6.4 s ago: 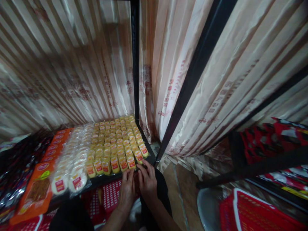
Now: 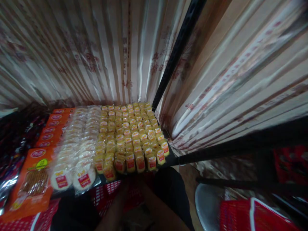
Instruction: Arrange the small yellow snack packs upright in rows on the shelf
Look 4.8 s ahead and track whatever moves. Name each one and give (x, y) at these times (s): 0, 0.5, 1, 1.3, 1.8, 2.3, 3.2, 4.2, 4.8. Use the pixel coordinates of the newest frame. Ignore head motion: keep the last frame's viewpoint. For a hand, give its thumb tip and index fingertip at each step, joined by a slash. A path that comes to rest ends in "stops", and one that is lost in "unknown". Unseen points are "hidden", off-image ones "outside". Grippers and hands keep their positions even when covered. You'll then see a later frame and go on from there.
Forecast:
small yellow snack pack: hidden hidden (122, 189) (118, 195) (101, 191) (92, 181) (98, 172) stops

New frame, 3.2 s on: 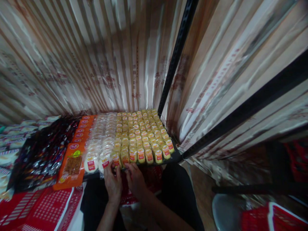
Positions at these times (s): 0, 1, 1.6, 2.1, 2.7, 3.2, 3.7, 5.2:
small yellow snack pack: hidden hidden hidden hidden (133, 182) (138, 187) (144, 186) (167, 127)
left hand: (118, 166)/(113, 161) (137, 180)/(139, 176) unknown
right hand: (129, 171)/(124, 166) (142, 171)/(139, 172) unknown

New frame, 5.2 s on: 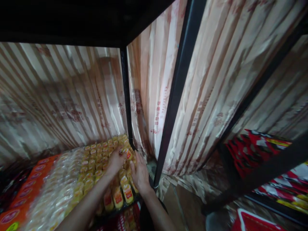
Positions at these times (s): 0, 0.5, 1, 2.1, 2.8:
small yellow snack pack: (128, 154) (131, 137) (132, 137) (133, 141) (130, 142)
left hand: (125, 152)/(125, 147) (130, 135)/(129, 132) (131, 135)/(130, 133) (132, 141)/(132, 141) (135, 163)/(138, 159)
right hand: (132, 163)/(133, 152) (138, 162)/(137, 154) (130, 153)/(135, 148) (130, 152)/(132, 147) (138, 169)/(136, 162)

